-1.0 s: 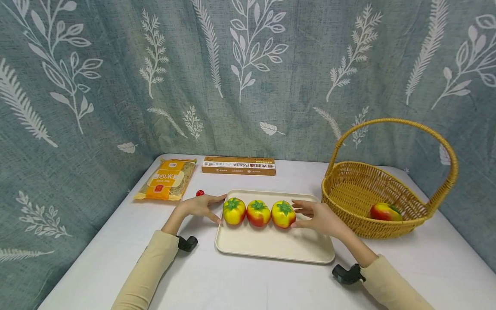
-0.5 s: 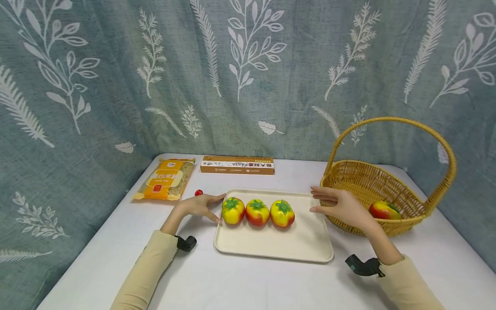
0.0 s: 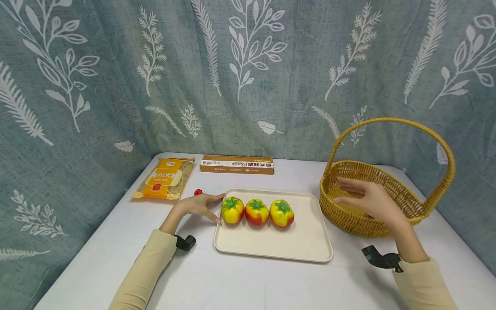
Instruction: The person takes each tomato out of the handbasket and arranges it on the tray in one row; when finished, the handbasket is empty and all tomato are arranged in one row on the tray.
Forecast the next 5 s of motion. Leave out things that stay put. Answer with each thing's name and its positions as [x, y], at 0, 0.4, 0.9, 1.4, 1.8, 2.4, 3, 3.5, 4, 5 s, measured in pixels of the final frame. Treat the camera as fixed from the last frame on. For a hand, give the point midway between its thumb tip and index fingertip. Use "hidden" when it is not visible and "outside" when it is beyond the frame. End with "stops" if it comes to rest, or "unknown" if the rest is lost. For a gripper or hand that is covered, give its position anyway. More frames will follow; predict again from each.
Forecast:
red and yellow tomato: [382, 214] [382, 214] [382, 214] [382, 214] [383, 213] [380, 212] [378, 211] [378, 211] [379, 210] [376, 201]
right hand: [339, 189] [352, 186] [367, 185] [382, 192] [383, 198] [377, 202] [375, 201] [375, 203] [374, 205] [373, 194]

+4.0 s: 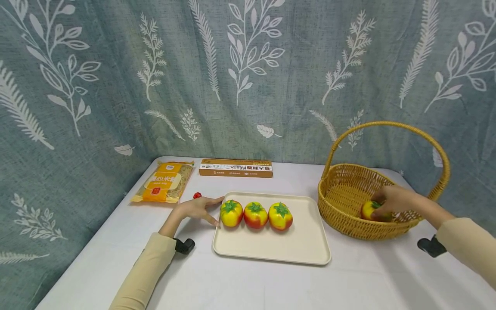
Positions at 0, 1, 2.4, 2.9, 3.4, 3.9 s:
red and yellow tomato: [376, 212] [373, 203] [346, 192] [318, 203] [310, 213] [307, 219]
right hand: [371, 207] [370, 196] [350, 188] [323, 198] [313, 208] [309, 213]

